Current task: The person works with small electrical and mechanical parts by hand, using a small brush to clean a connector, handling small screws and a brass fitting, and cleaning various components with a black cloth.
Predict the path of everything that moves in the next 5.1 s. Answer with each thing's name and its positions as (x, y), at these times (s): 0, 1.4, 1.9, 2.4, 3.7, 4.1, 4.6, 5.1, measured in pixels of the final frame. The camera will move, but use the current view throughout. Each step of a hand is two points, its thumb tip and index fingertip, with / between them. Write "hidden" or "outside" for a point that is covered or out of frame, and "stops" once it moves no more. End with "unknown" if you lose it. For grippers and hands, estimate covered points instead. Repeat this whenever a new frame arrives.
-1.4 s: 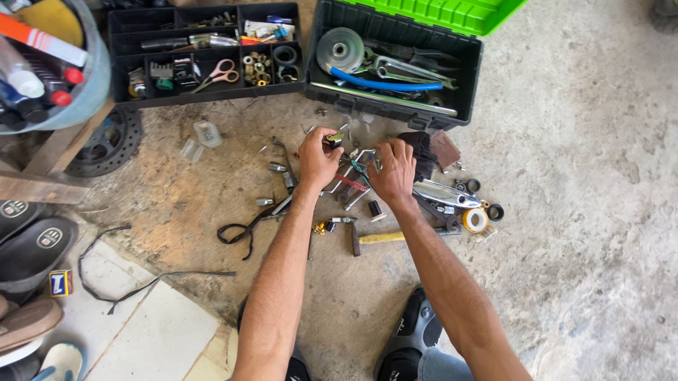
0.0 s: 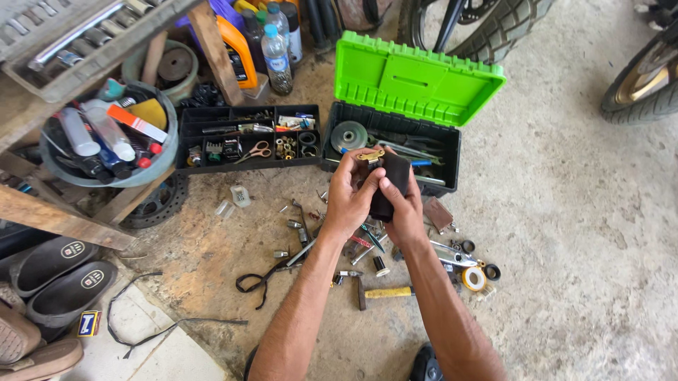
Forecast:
small black and brass connector: (371, 158) (354, 155) (344, 154) (342, 157) (352, 163) (360, 158) (355, 152) (348, 151)
black cloth: (391, 182) (383, 161) (366, 171) (387, 172) (380, 162) (387, 160) (380, 169) (373, 177)
left hand: (383, 171)/(375, 154) (355, 163)/(355, 142) (348, 163)/(346, 139) (353, 166)/(341, 141) (350, 176)/(356, 156) (367, 176)/(353, 149) (355, 163)/(347, 146) (357, 163)/(349, 137)
right hand: (381, 182)/(384, 153) (367, 163)/(371, 139) (359, 172)/(365, 148) (378, 171)/(384, 149) (361, 169)/(375, 147) (375, 162)/(384, 151) (364, 168)/(381, 156) (357, 179)/(368, 159)

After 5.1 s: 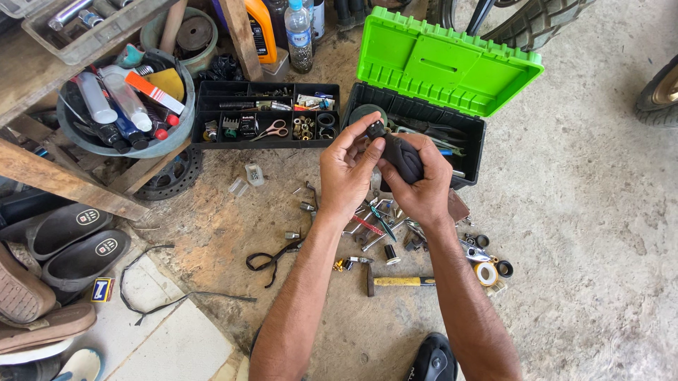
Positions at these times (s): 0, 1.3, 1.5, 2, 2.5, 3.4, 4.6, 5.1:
small black and brass connector: (376, 130) (369, 137) (375, 138) (366, 134) (365, 145) (356, 133) (365, 141) (359, 142)
black cloth: (403, 159) (413, 141) (405, 154) (412, 151) (399, 153) (392, 165) (422, 147) (391, 159)
left hand: (384, 143)/(378, 116) (373, 148)/(374, 120) (370, 149)/(377, 120) (370, 143)/(372, 120) (369, 156)/(368, 135) (362, 146)/(359, 120) (376, 153)/(371, 123) (359, 151)/(363, 126)
right hand: (383, 160)/(397, 140) (403, 145)/(413, 118) (391, 160)/(396, 133) (420, 145)/(424, 126) (397, 143)/(398, 123) (392, 159)/(389, 141) (410, 149)/(416, 129) (388, 168)/(385, 138)

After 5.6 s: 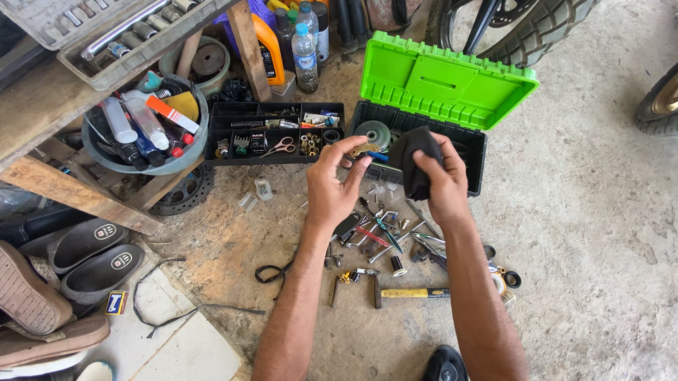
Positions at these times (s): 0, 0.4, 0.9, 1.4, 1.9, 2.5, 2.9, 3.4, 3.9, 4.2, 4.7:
small black and brass connector: (362, 149) (346, 140) (355, 141) (356, 145) (357, 147) (350, 169) (350, 179) (350, 180) (344, 179) (344, 176) (344, 173)
black cloth: (417, 159) (408, 162) (393, 158) (397, 157) (383, 154) (392, 174) (407, 201) (425, 214) stops
red toothbrush: (373, 236) (373, 236) (373, 236) (373, 236) (373, 236) (373, 236) (373, 236) (373, 236) (366, 230) (370, 223) (388, 194)
left hand: (369, 160)/(363, 142) (336, 143)/(341, 128) (359, 154)/(358, 141) (347, 145)/(350, 133) (355, 150)/(351, 142) (343, 165)/(343, 161) (345, 179)/(344, 176) (345, 179)/(345, 176) (337, 177)/(337, 173) stops
right hand: (413, 153)/(417, 135) (409, 156)/(415, 136) (382, 154)/(391, 136) (395, 152)/(397, 138) (372, 151)/(388, 139) (393, 173)/(395, 163) (402, 214)/(411, 195) (382, 216)/(390, 206) (375, 237)/(376, 229) (378, 228)/(379, 219) (396, 205)/(395, 198)

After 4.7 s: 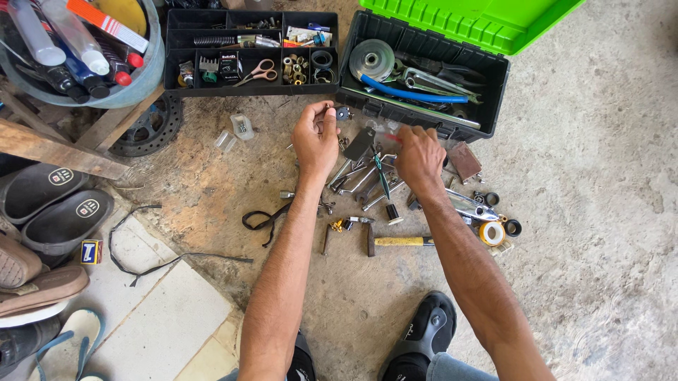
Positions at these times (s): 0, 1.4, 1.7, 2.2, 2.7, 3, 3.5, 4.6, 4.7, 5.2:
small black and brass connector: (341, 112) (332, 65) (333, 61) (339, 62) (342, 67) (328, 64) (331, 64) (323, 104) (326, 106) (351, 127)
red toothbrush: (393, 137) (370, 93) (401, 80) (413, 70) (381, 87) (381, 91) (394, 84) (364, 170) (367, 179) (371, 190)
left hand: (332, 111)/(333, 106) (322, 65)/(320, 54) (317, 63)/(316, 52) (319, 68)/(322, 53) (323, 70)/(328, 56) (310, 69)/(313, 57) (315, 70)/(317, 56) (313, 105)/(314, 100) (315, 106)/(316, 101) (344, 126)/(341, 121)
right hand: (401, 150)/(401, 141) (394, 115)/(379, 139) (421, 109)/(400, 134) (423, 104)/(402, 131) (398, 115)/(375, 140) (399, 117)/(376, 142) (405, 113)/(384, 140) (367, 180)/(370, 178) (369, 186)/(370, 183) (364, 160)/(364, 147)

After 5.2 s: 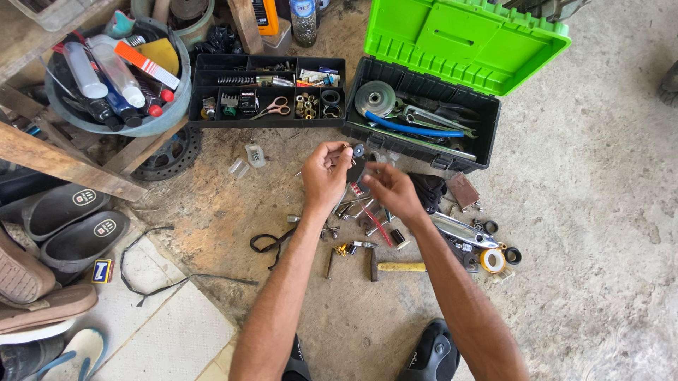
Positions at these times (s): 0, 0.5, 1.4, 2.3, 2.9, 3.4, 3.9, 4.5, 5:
small black and brass connector: (356, 151) (357, 158) (304, 131) (245, 113) (258, 100) (273, 108) (273, 116) stops
left hand: (350, 150)/(348, 146) (351, 158)/(348, 155) (304, 136)/(303, 132) (255, 128)/(255, 119) (269, 120)/(266, 113) (282, 126)/(278, 118) (285, 128)/(276, 121) (298, 129)/(290, 121) (331, 131)/(321, 120)
right hand: (367, 182)/(368, 171) (367, 165)/(367, 152) (321, 148)/(318, 132) (267, 128)/(260, 114) (274, 111)/(271, 99) (287, 117)/(282, 108) (297, 116)/(290, 105) (314, 124)/(313, 112) (365, 150)/(365, 132)

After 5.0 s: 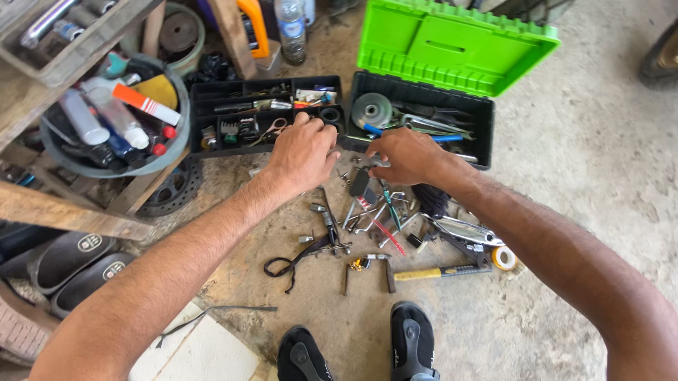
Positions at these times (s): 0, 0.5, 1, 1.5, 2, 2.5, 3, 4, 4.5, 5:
black cloth: (431, 199) (431, 199) (431, 199) (431, 199) (431, 199) (431, 199) (431, 199) (431, 199) (431, 199) (418, 193)
thin metal rod: hidden hidden hidden hidden hidden (421, 186) (432, 188) (394, 129) (359, 135) (368, 158)
left hand: (336, 157)/(326, 148) (376, 190)/(368, 180) (363, 208)/(362, 196) (368, 214)/(366, 202) (352, 195)/(350, 185) (387, 185)/(388, 177) (425, 197)/(436, 196) (403, 133)/(395, 131) (369, 143)/(365, 142) (371, 163)/(367, 162)
right hand: (371, 172)/(368, 154) (431, 201)/(429, 185) (416, 221)/(412, 209) (404, 212)/(398, 207) (410, 208)/(409, 205) (437, 175)/(443, 176) (452, 150)/(455, 162) (438, 161)/(422, 161) (403, 175)/(399, 167) (400, 213)/(408, 183)

